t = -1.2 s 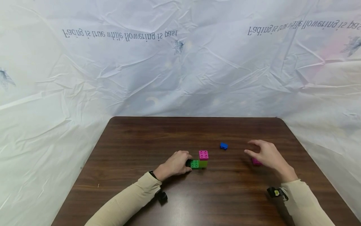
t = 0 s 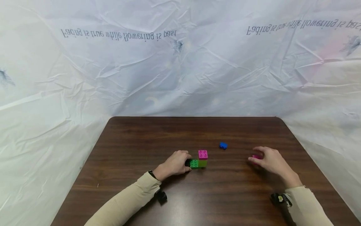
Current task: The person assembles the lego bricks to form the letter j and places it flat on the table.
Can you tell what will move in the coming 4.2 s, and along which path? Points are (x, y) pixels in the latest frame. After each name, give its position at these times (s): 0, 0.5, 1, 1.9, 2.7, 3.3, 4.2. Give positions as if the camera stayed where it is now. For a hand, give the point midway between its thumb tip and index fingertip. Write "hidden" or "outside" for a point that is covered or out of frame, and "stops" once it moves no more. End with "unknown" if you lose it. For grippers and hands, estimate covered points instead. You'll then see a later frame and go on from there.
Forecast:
pink square lego brick: (256, 158) (256, 158) (258, 160) (256, 159) (249, 150) (240, 144) (225, 140)
right hand: (254, 155) (257, 158) (258, 162) (257, 162) (248, 151) (239, 145) (223, 142)

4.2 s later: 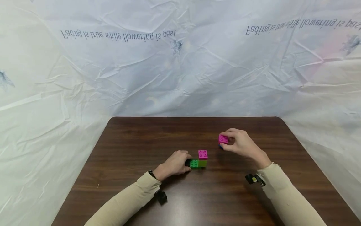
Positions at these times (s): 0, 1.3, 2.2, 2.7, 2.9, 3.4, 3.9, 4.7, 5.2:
pink square lego brick: (224, 139) (212, 140) (208, 145) (205, 145) (204, 147) (204, 150) stops
right hand: (222, 142) (210, 143) (206, 148) (204, 149) (203, 150) (203, 153) stops

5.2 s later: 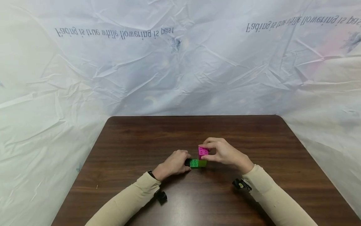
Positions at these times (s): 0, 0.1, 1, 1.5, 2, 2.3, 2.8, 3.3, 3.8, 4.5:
pink square lego brick: (203, 151) (203, 152) (203, 152) (203, 149) (202, 146) (202, 144) (203, 143) (202, 142) stops
right hand: (201, 155) (201, 155) (201, 155) (201, 153) (201, 149) (201, 147) (201, 146) stops

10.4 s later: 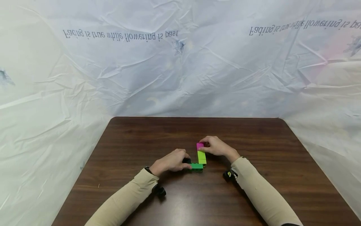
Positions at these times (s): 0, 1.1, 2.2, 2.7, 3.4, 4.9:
small blue lego brick: hidden hidden (225, 147) (225, 147) (224, 149) (217, 146)
right hand: (200, 147) (208, 140) (224, 142) (226, 146) (224, 148) (221, 146)

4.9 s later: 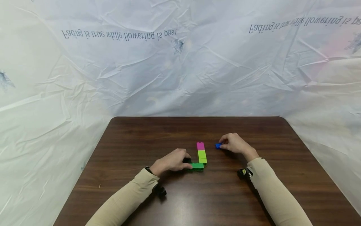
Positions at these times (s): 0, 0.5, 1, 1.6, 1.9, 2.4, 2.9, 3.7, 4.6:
small blue lego brick: (218, 146) (215, 144) (212, 143) (207, 141) (205, 140) (203, 140) (200, 139) stops
right hand: (221, 146) (218, 145) (215, 145) (211, 142) (209, 141) (206, 141) (203, 140) (200, 140) (199, 140)

